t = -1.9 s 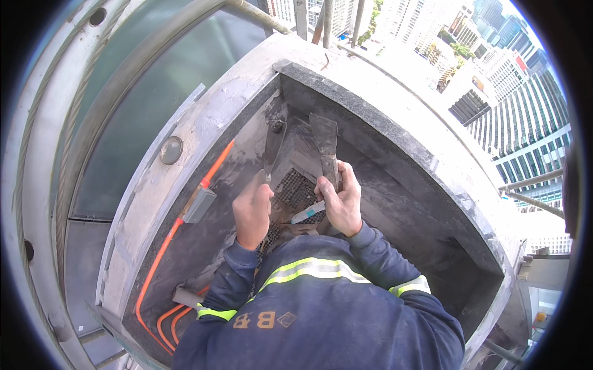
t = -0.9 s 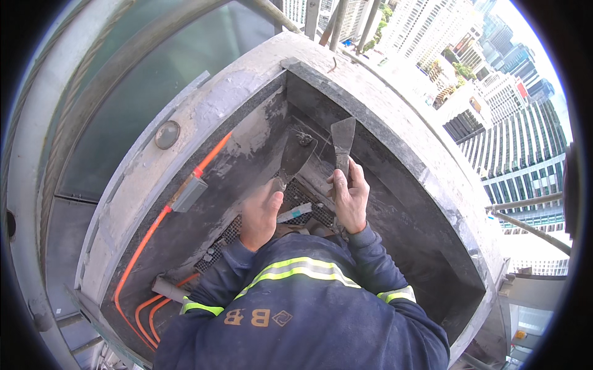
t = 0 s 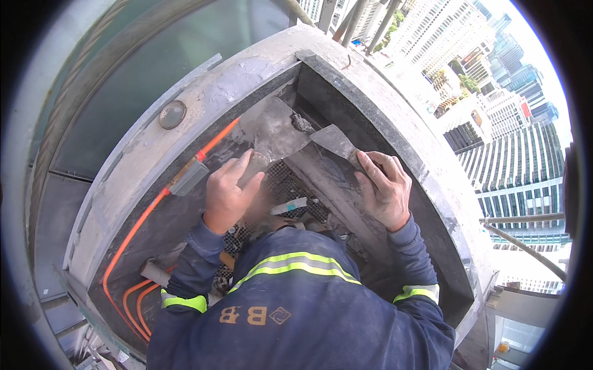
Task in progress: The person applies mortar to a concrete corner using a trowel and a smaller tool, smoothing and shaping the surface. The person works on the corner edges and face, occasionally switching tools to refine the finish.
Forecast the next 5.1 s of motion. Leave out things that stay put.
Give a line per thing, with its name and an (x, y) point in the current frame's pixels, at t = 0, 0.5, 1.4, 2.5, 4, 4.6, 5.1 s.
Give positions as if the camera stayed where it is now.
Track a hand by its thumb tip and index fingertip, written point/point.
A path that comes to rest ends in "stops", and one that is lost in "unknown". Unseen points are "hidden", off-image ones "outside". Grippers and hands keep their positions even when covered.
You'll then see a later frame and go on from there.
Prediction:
wide-blade metal scraper: (267, 150) (280, 161) (219, 212) (237, 213) (210, 222) (213, 221) (219, 219)
narrow putty knife: (351, 154) (340, 144) (299, 101) (309, 100) (277, 101) (278, 98) (288, 115)
left hand: (259, 174)/(250, 149) (268, 189)/(261, 161) (219, 232)/(208, 218) (234, 231)/(225, 215) (209, 240)/(200, 223) (211, 239)/(204, 222) (217, 236)/(209, 220)
right hand: (361, 175)/(359, 152) (352, 165)/(350, 142) (293, 105)/(298, 108) (308, 99)/(306, 102) (269, 98)/(277, 92) (271, 98)/(281, 90) (281, 119)/(283, 113)

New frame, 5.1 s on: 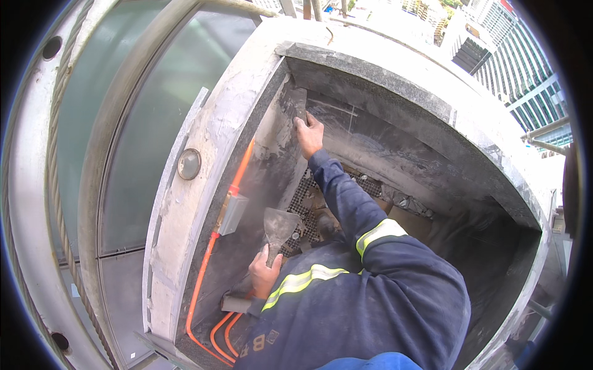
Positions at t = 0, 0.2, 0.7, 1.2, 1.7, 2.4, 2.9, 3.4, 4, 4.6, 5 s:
wide-blade metal scraper: (276, 239) (281, 236) (283, 235) (289, 232) (303, 221) (290, 225) (292, 206) (347, 174) (297, 163) (292, 201) (271, 234)
narrow putty knife: (300, 112) (302, 107) (311, 83) (318, 84) (309, 100) (304, 75) (322, 163) (371, 171) (368, 167) (337, 151) (288, 109)
left hand: (280, 255)/(267, 243) (285, 253)/(271, 241) (288, 251)/(275, 240) (296, 248)/(282, 237) (307, 239)/(293, 227) (299, 238)/(284, 228) (288, 223)/(297, 208) (333, 199)/(342, 182) (303, 189)/(283, 173) (297, 223)/(282, 211) (280, 253)/(264, 243)
right hand: (295, 119)/(294, 112) (296, 112)/(299, 113) (307, 77)/(309, 83) (317, 83)/(315, 86) (305, 103)/(309, 109) (301, 79)/(302, 84) (336, 160)/(321, 165) (383, 178)/(367, 197) (383, 176)/(374, 185) (349, 158)/(335, 149) (289, 111)/(289, 105)

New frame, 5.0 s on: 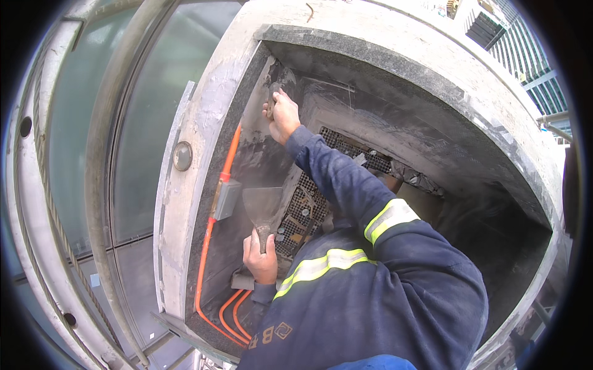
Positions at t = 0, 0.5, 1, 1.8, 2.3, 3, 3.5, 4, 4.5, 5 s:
wide-blade metal scraper: (262, 218) (270, 228) (270, 222) (273, 207) (275, 205) (278, 210) (277, 209) (296, 187) (345, 150) (387, 153)
narrow putty knife: (275, 92) (262, 87) (262, 76) (284, 90) (298, 66) (310, 66) (302, 57) (319, 135) (393, 158) (414, 128)
left hand: (271, 237)/(256, 228) (279, 244)/(264, 237) (279, 238)/(263, 230) (281, 225)/(266, 217) (285, 221)/(270, 215) (286, 224)/(272, 220) (287, 224)/(272, 219) (295, 208)/(304, 195) (340, 175)/(351, 161) (375, 177)/(378, 157)
right hand: (275, 94)/(277, 88) (262, 82)/(263, 77) (258, 80)/(258, 77) (286, 101)/(285, 91) (295, 70)/(300, 64) (308, 70)/(317, 70) (304, 61)/(314, 62) (337, 135)/(327, 149) (415, 163)/(395, 181) (421, 148)/(401, 164)

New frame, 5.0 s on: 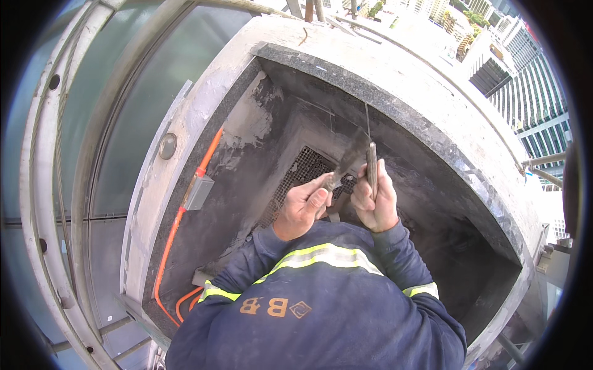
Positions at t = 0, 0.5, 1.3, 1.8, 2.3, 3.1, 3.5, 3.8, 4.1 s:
wide-blade metal scraper: (341, 169) (314, 170) (331, 197) (304, 222) (329, 258) (409, 320) (414, 350) (427, 368) outside
narrow putty knife: (372, 150) (338, 176) (347, 157) (321, 245) (331, 284) (417, 330) (411, 361) outside outside
left hand: (324, 187)/(334, 172) (314, 194)/(320, 183) (312, 220)/(313, 201) (288, 238)/(305, 226) (310, 267)/(325, 263) (392, 325)/(398, 318) (405, 353)/(409, 344) outside/(422, 364) outside
right hand: (377, 170)/(355, 181) (360, 181)/(341, 198) (349, 197)/(358, 176) (312, 266)/(331, 253) (319, 288)/(346, 289) (393, 334)/(412, 332) (397, 362)/(409, 361) outside outside

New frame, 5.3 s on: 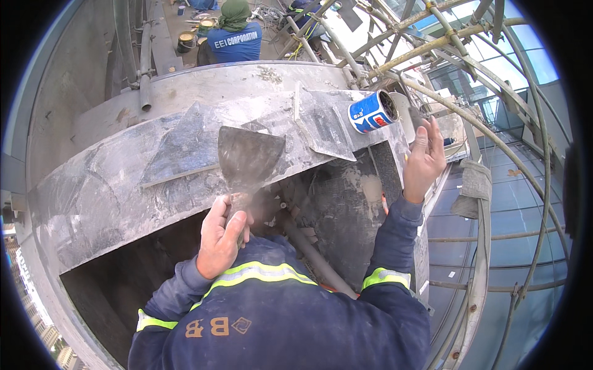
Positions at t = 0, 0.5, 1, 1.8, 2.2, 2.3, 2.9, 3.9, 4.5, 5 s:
wide-blade metal scraper: (246, 178) (267, 173) (309, 164) (314, 157) (314, 155) (315, 153) (313, 153) (313, 148) (316, 154) (315, 153)
narrow putty knife: (419, 121) (400, 179) (386, 163) (337, 162) (335, 145) (334, 158) (333, 145) (326, 145) (331, 163) (337, 148)
left hand: (241, 211)/(246, 201) (259, 206)/(264, 196) (302, 188)/(303, 183) (316, 174)/(313, 184) (316, 173)/(312, 183) (316, 173)/(312, 183) (315, 172)/(313, 182) stops
right hand: (420, 130)/(427, 120) (383, 178)/(399, 163) (380, 183)/(387, 168) (343, 170)/(345, 155) (347, 163)/(343, 146) (347, 168)/(341, 151) (347, 156)/(343, 147) (343, 169)/(333, 149) (343, 178)/(336, 156) (346, 169)/(341, 151)

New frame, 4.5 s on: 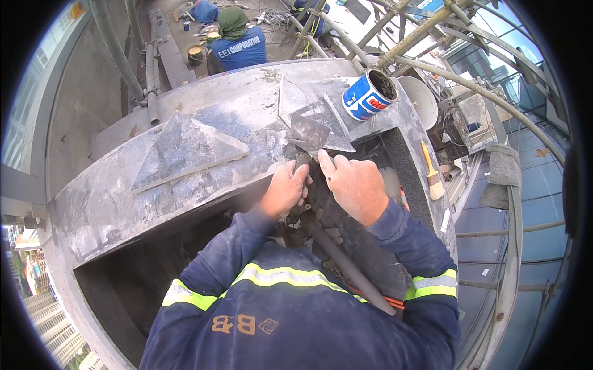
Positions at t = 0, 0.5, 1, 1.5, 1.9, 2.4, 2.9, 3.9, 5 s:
narrow putty knife: (318, 154) (324, 137) (328, 130) (330, 154) (325, 157) (312, 139) (330, 125) (323, 160) (341, 156)
right hand: (333, 169)/(322, 146) (338, 159)/(329, 140) (343, 151)/(337, 131) (340, 180)/(336, 155) (339, 173)/(333, 152) (324, 155)/(323, 140) (338, 151)/(336, 135) (335, 178)/(329, 155) (356, 175)/(348, 152)

